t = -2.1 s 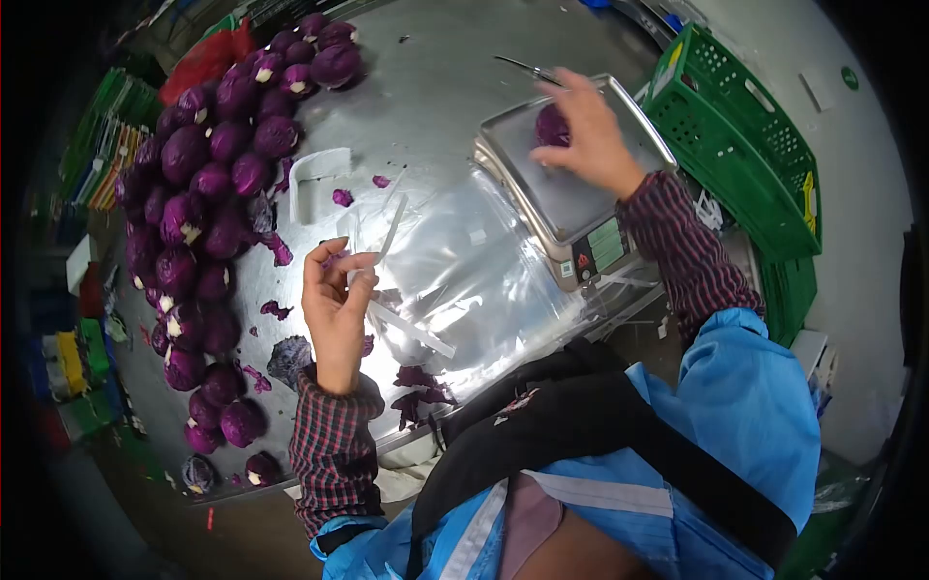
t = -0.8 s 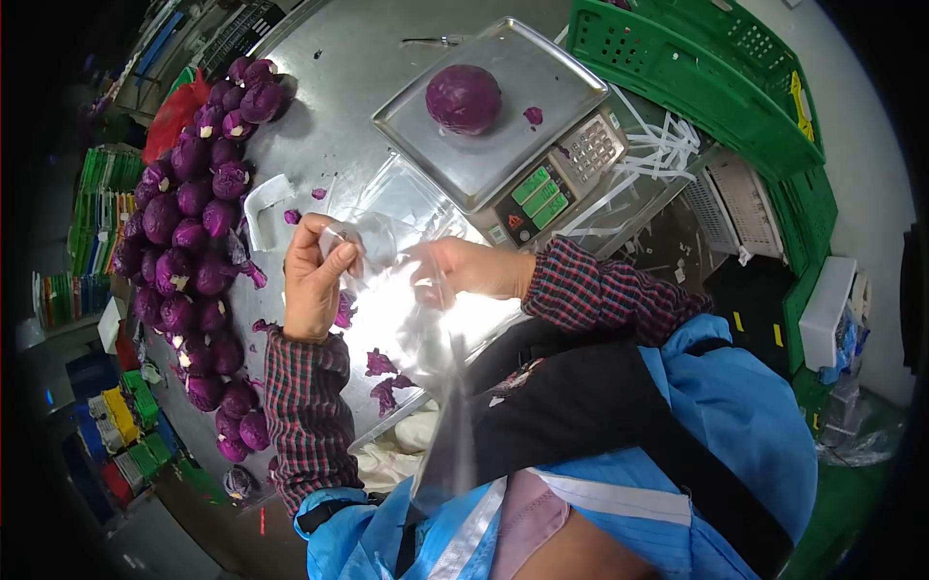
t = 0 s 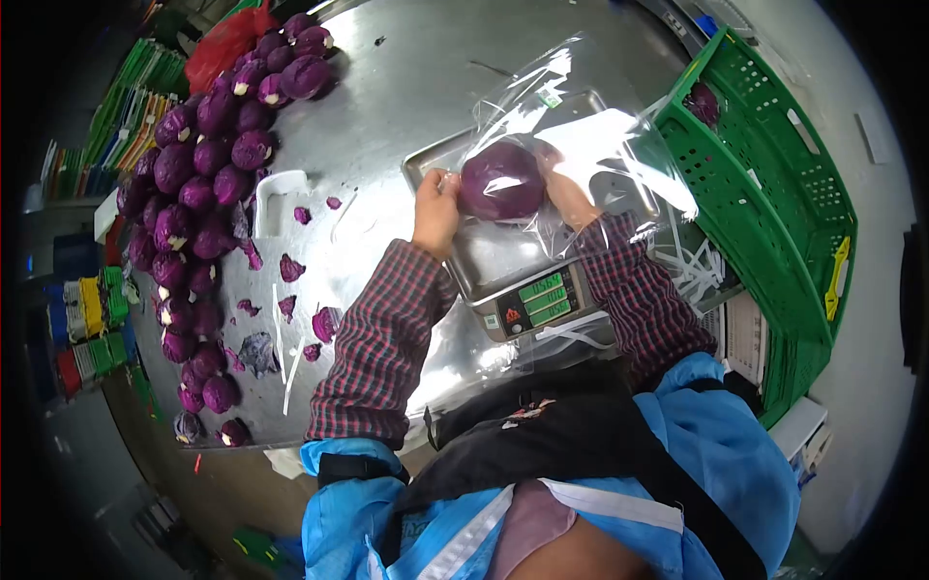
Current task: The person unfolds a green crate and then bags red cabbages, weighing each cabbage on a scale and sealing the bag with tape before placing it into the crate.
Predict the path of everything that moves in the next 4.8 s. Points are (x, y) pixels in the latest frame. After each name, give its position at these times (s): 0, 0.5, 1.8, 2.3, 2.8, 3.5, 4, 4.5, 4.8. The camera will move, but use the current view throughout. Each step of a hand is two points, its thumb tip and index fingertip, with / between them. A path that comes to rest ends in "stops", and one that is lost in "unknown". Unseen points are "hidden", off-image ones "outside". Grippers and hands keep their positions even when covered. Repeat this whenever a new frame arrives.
red cabbage: (502, 181) (348, 395) (330, 452) (335, 467) (329, 463) (340, 422) (330, 434) (370, 398) (403, 364)
clear plastic bag: (559, 152) (349, 401) (358, 468) (359, 485) (340, 466) (376, 396) (391, 385) (394, 384) (439, 329)
left hand: (452, 172)/(454, 180) (317, 425)/(310, 424) (348, 464)/(312, 455) (359, 463)/(307, 461) (349, 476)/(307, 469) (345, 404)/(340, 399) (377, 406)/(336, 393) (394, 406)/(366, 353) (435, 374)/(396, 284)
right hand: (531, 155)/(530, 157) (367, 344)/(376, 335) (337, 455)/(346, 443) (349, 483)/(341, 466) (685, 416)/(691, 403) (413, 379)/(409, 373) (429, 352)/(431, 354) (370, 375)/(379, 343) (481, 276)/(445, 275)

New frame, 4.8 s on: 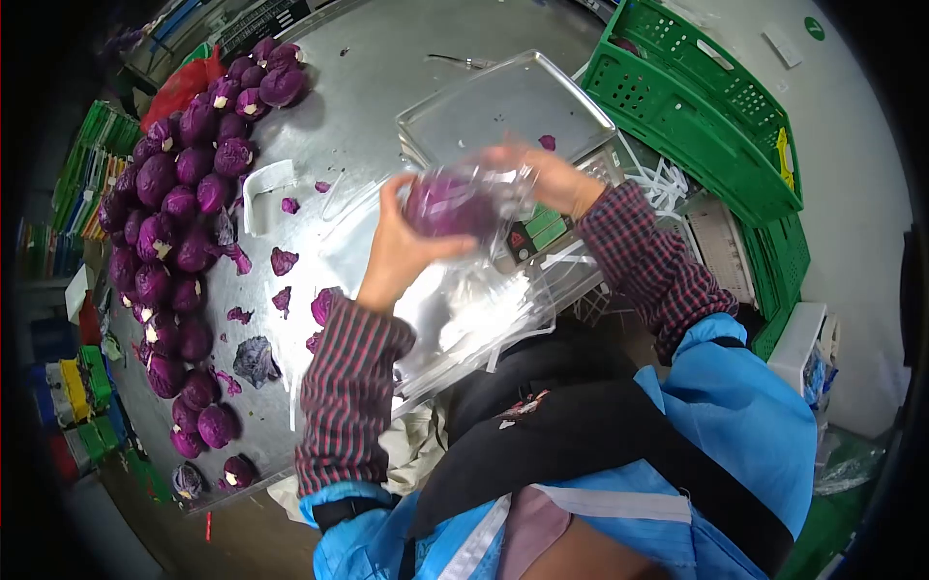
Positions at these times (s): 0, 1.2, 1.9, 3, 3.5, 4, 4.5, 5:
red cabbage: (450, 209) (526, 95) (662, 20) hidden hidden hidden hidden hidden
clear plastic bag: (467, 206) (508, 107) (661, 22) hidden hidden hidden hidden hidden
red cabbage: hidden hidden hidden (131, 272) (139, 259) (212, 243) (234, 199) (457, 111)
clear plastic bag: hidden hidden hidden (322, 328) (274, 353) (274, 341) (287, 330) (351, 292)
left hand: (474, 244)/(418, 179) (506, 119)/(475, 108) (601, 113)/(588, 98) (280, 361)/(288, 361) (256, 369)/(263, 368) (255, 356)/(262, 355) (256, 344)/(263, 344) (293, 277)/(304, 282)
right hand: (500, 135)/(461, 165) (524, 145)/(512, 78) (677, 22)/(664, 19) (337, 268)/(332, 260) (151, 263)/(137, 242) (202, 242)/(224, 214) (240, 179)/(241, 170) (466, 141)/(456, 81)

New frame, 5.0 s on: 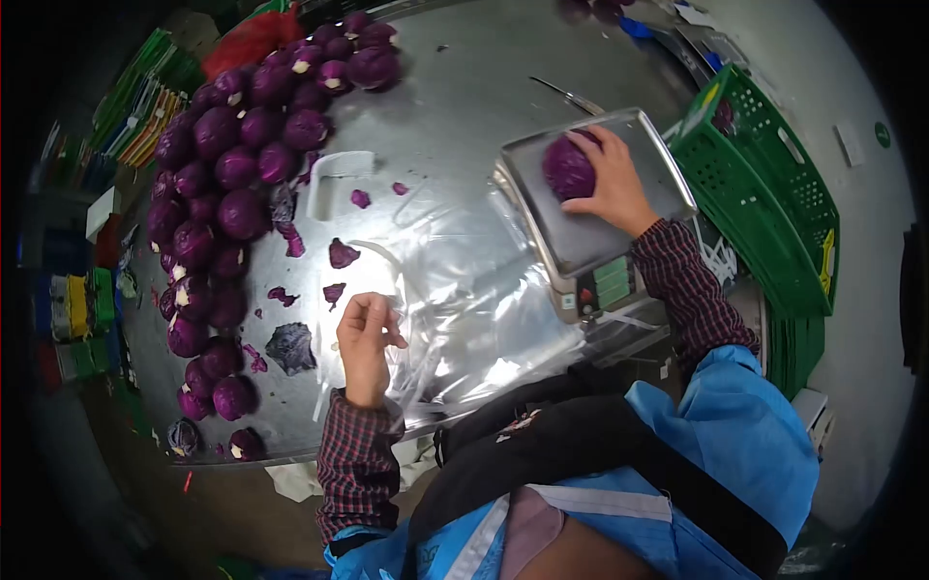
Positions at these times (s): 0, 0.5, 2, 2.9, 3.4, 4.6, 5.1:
red cabbage: (572, 167) (599, 176) (579, 195) (420, 420) (424, 414) stops
clear plastic bag: (436, 326) (498, 369) (561, 232) (468, 411) (471, 417) (463, 417) (453, 408)
left hand: (377, 298)/(386, 304) (467, 353)/(482, 331) (525, 165)/(529, 168) (464, 416)/(453, 414) (472, 416)/(453, 414) (449, 406)/(435, 419) (457, 439)/(433, 437)
right hand: (572, 198)/(579, 137) (534, 369)/(530, 351) (595, 137)/(589, 144) (512, 418)/(508, 398) (461, 430)/(462, 407) (448, 430)/(450, 409) (745, 306)/(761, 300)

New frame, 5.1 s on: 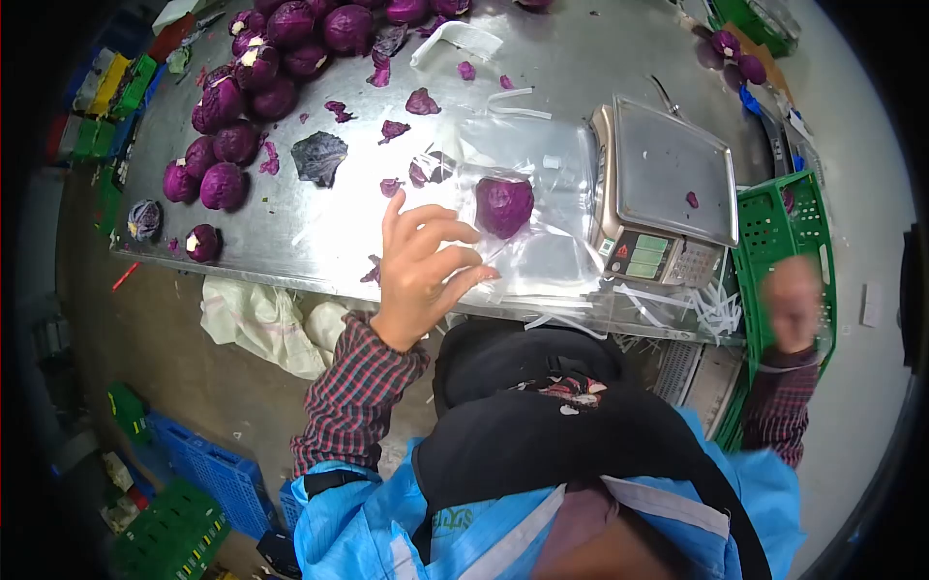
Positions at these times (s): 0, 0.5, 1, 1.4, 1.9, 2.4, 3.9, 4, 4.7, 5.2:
red cabbage: (502, 204) (504, 193) (497, 209) (502, 221) (704, 226) (711, 186) (799, 260) hidden hidden hidden
clear plastic bag: (515, 232) (499, 212) (521, 219) (505, 234) (688, 228) (716, 179) (798, 264) hidden hidden hidden
clear plastic bag: hidden hidden hidden hidden hidden hidden hidden (541, 221) (487, 231) (443, 181)
left hand: (493, 274)/(475, 254) (461, 216)/(462, 219) (511, 221)/(489, 178) (498, 210)/(490, 187) (676, 186)/(683, 209) (713, 153)/(677, 138) (626, 221)/(617, 220) (552, 252)/(547, 241) (463, 252)/(456, 239) (395, 229)/(391, 221)
right hand: (783, 289)/(794, 294) (517, 181)/(503, 160) (556, 204)/(555, 210) (508, 201)/(503, 198) (740, 243)/(699, 187) (740, 199)/(746, 182) (810, 262)/(808, 245) (782, 267)/(780, 252) (523, 223)/(519, 208) (486, 188)/(493, 186)

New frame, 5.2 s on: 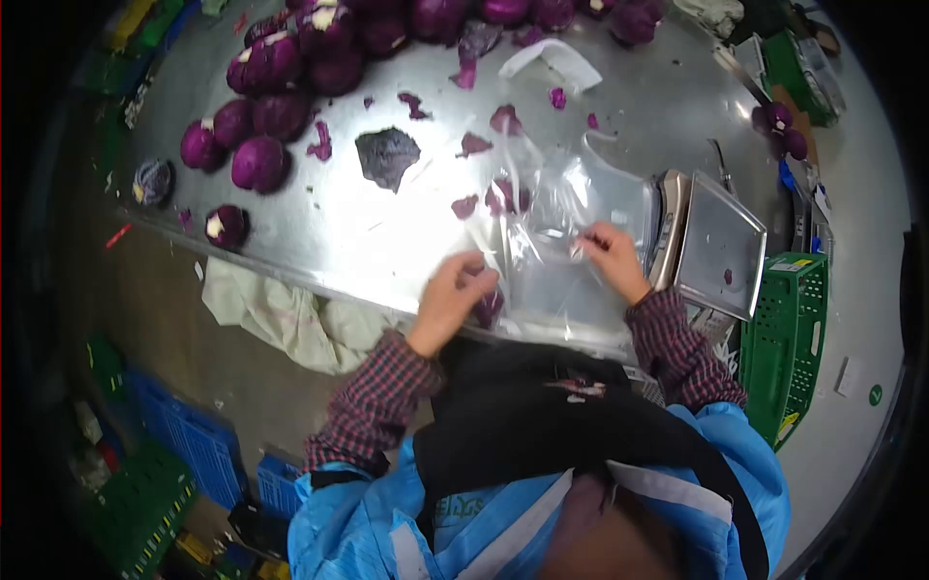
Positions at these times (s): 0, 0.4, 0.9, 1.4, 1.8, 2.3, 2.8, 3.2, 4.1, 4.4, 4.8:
red cabbage: hidden outside outside outside (528, 66) (530, 210) (477, 149) (459, 145) (411, 144) (411, 144) (424, 165)
red cabbage: hidden hidden hidden hidden hidden hidden hidden hidden outside (399, 185) (398, 195)
clear plastic bag: (540, 232) (526, 215) (454, 175) (453, 163) (479, 161) (536, 121) (465, 132) (433, 98) (395, 133) (402, 157) (390, 187)
left hand: (493, 279)/(478, 261) (495, 223)/(494, 213) (396, 160)/(403, 161) (416, 159)/(422, 159) (451, 128)/(454, 124) (493, 152)/(495, 153) (424, 117)/(435, 122) (389, 111)/(399, 117) (363, 146)/(352, 146) (329, 164)/(339, 164) (334, 205)/(339, 214)
right hand: (577, 247)/(581, 244) (564, 255)/(568, 253) (516, 11)/outside outside (565, 2)/(494, 26) (556, 172)/(550, 156) (507, 169)/(494, 118) (481, 124)/(469, 113) (394, 5)/outside (403, 181)/(361, 148) (415, 208)/(401, 158)

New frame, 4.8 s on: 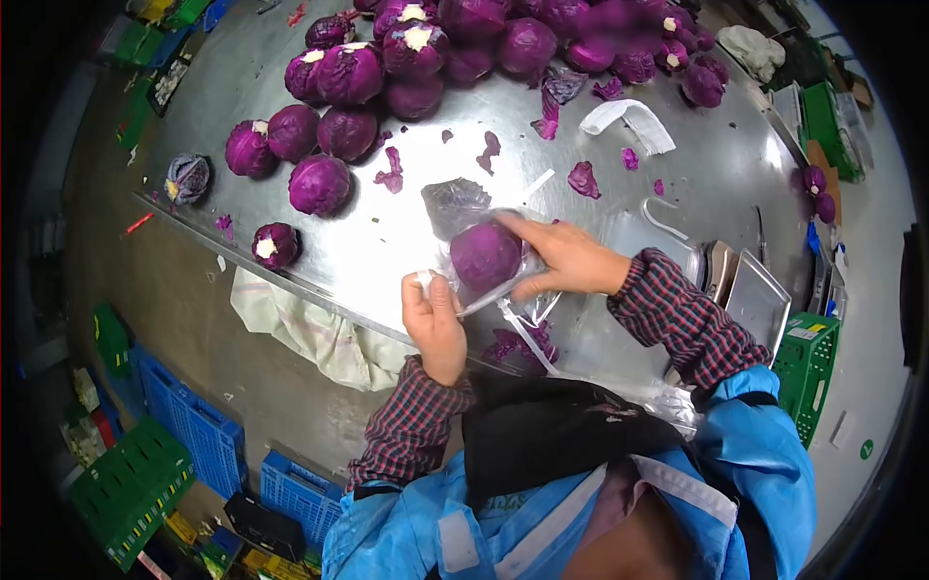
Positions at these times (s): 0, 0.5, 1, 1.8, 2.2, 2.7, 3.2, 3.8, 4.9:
red cabbage: (510, 223) (519, 247) (635, 329) (638, 333) (638, 333) (638, 333) (638, 333) (638, 333) (638, 342)
red cabbage: (486, 255) (490, 282) (611, 350) (607, 364) (607, 364) (607, 364) (607, 364) (607, 364) (611, 338)
clear plastic bag: (496, 261) (512, 285) (650, 365) (631, 402) (617, 391) (619, 416) (615, 411) (629, 402) (628, 344)
left hand: (438, 273)/(441, 283) (483, 254)/(463, 250) (628, 322)/(630, 296) (578, 408)/(566, 410) (577, 413)/(575, 420) (578, 416)/(579, 424) (583, 427)/(581, 431) (571, 406)/(580, 397) (587, 368)/(627, 319)
right hand: (517, 284)/(503, 226) (556, 298)/(557, 292) (714, 342)/(719, 337) (624, 458)/(628, 453) (573, 458)/(584, 450) (607, 487)/(619, 482) (584, 479)/(593, 471) (670, 405)/(674, 390) (642, 343)/(662, 307)

